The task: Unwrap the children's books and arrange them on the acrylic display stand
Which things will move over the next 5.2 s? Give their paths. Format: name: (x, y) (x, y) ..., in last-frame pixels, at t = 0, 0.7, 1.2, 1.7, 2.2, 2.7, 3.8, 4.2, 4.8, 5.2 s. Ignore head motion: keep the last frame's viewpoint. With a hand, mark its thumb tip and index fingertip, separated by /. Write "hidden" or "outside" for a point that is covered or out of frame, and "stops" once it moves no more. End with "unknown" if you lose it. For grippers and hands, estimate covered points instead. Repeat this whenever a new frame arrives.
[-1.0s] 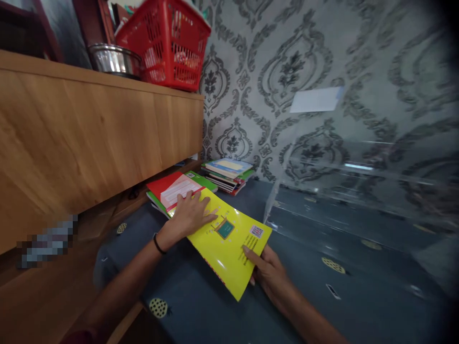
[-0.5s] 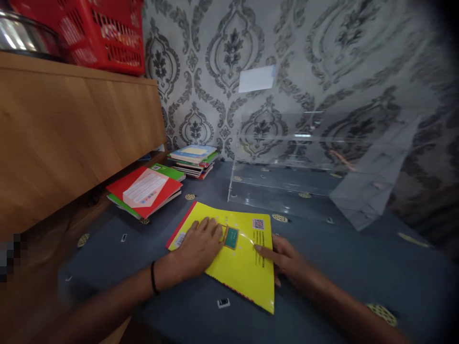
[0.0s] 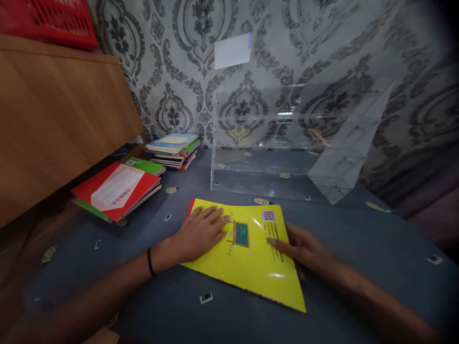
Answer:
yellow children's workbook: (237, 244) (234, 242) (232, 243) (238, 244) (233, 244) (223, 250) (221, 255) (223, 253) (228, 253) (231, 255)
left hand: (225, 232)/(229, 220) (196, 202)/(205, 197) (198, 207)/(206, 200) (217, 232)/(223, 229) (243, 292)/(241, 259) (238, 287)/(244, 276) (241, 312)/(248, 295) (240, 315)/(246, 303) (243, 306)/(241, 291) (242, 300)/(240, 292)
right hand: (263, 248)/(256, 231) (198, 247)/(188, 238) (206, 232)/(198, 218) (230, 220)/(221, 209) (230, 220)/(220, 210) (183, 252)/(169, 252) (177, 269)/(158, 273) (178, 263)/(161, 267) (187, 240)/(178, 232) (189, 233)/(184, 218)

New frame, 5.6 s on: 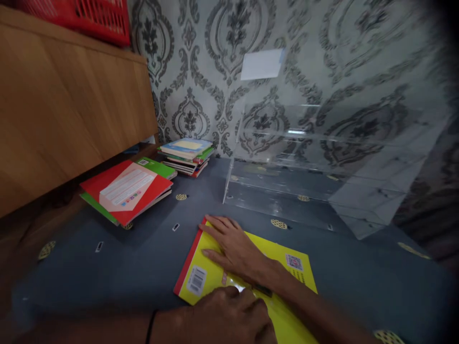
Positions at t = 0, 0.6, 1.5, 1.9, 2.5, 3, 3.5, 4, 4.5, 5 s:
yellow children's workbook: (247, 282) (253, 284) (255, 284) (255, 282) (259, 281) (261, 282) (257, 266) (243, 300) (242, 306) (241, 306)
left hand: (271, 337)/(261, 323) outside/(278, 323) outside/(283, 331) outside/(280, 332) outside/(278, 336) (287, 336)/(280, 340) (235, 217)/(231, 235) (216, 223)/(215, 226) (205, 226)/(209, 221) (197, 222)/(208, 222)
right hand: (201, 250)/(198, 225) (253, 246)/(238, 229) (331, 279)/(305, 261) (343, 305)/(315, 287) outside (336, 327)/(308, 299) (340, 238)/(315, 207) (263, 231)/(264, 228) (264, 236)/(263, 229) (217, 239)/(202, 233)

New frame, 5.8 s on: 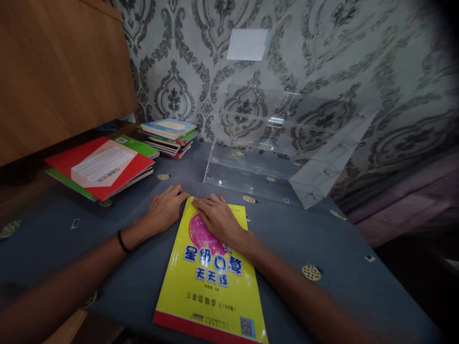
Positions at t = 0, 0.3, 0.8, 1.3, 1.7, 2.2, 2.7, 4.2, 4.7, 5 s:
yellow children's workbook: (213, 261) (212, 262) (210, 263) (210, 260) (210, 261) (209, 258) (209, 258) (210, 260) (211, 261) (202, 250)
left hand: (179, 200)/(188, 201) (180, 200)/(188, 201) (182, 200)/(188, 200) (186, 200)/(189, 200) (189, 201)/(189, 198) (189, 202)/(188, 198) (188, 201)/(188, 198) (192, 199)/(195, 196) (226, 214)/(229, 216) (215, 206)/(219, 206)
right hand: (198, 208)/(191, 206) (219, 213)/(212, 210) (242, 215)/(233, 212) (244, 213)/(235, 211) (243, 213)/(234, 211) (242, 213)/(234, 212) (242, 213)/(233, 211) (248, 221)/(237, 217) (250, 220)/(239, 215) (241, 218)/(230, 209)

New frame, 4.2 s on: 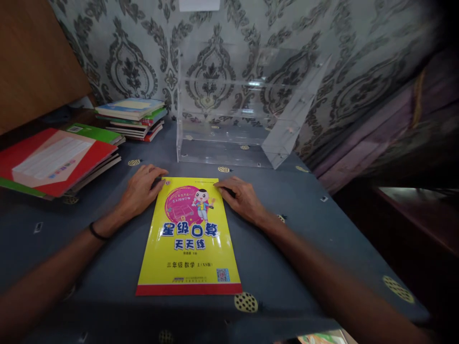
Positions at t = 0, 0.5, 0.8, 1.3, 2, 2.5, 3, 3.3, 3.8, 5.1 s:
yellow children's workbook: (189, 230) (190, 231) (180, 224) (176, 220) stops
left hand: (164, 179)/(168, 175) (200, 187)/(204, 188) (189, 182)/(194, 182) (182, 182)/(195, 180) (186, 183)/(194, 180) (184, 183)/(188, 182) (183, 183)/(187, 183) (183, 183)/(187, 183) (182, 182)/(187, 182) (156, 168)/(165, 167)
right hand: (220, 189)/(211, 188) (222, 187)/(212, 185) (213, 187)/(202, 182) (208, 192)/(199, 190) (206, 211)/(197, 212) (198, 222)/(192, 224) (196, 227)/(190, 231) (191, 235)/(181, 239) outside/(107, 301) (196, 226)/(177, 213)

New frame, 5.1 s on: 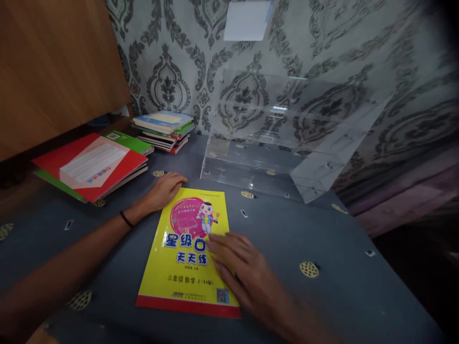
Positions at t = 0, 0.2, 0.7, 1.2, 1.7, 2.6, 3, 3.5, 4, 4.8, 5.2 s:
left hand: (179, 182)/(187, 183) (182, 185)/(189, 185) (183, 184)/(185, 184) (181, 180)/(185, 179) (177, 182)/(175, 184) (186, 183)/(187, 181) (188, 180)/(185, 181) (188, 187)/(187, 181) (187, 185)/(185, 177) (187, 179)/(196, 189) (184, 177)/(196, 183)
right hand: (218, 261)/(201, 243) (201, 224)/(199, 203) (206, 227)/(210, 206) (207, 246)/(210, 215) (207, 246)/(211, 215) (208, 244)/(211, 212) (200, 247)/(201, 216) (177, 275)/(170, 236) (214, 221)/(212, 203) (229, 211)/(235, 193) (225, 215)/(239, 191)

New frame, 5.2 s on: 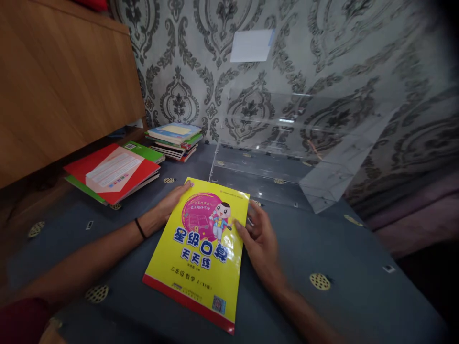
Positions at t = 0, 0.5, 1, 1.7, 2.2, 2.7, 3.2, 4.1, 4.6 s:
yellow children's workbook: (202, 247) (201, 237) (203, 243) (206, 243) (205, 243) (204, 246) (207, 256) stops
right hand: (233, 222)/(246, 200) (234, 223)/(226, 215) (235, 226)/(226, 219) (236, 221)/(225, 213) (235, 223)/(224, 214) (234, 225)/(224, 214) (233, 226)/(233, 211) (173, 250)/(176, 222) (210, 223)/(216, 204)

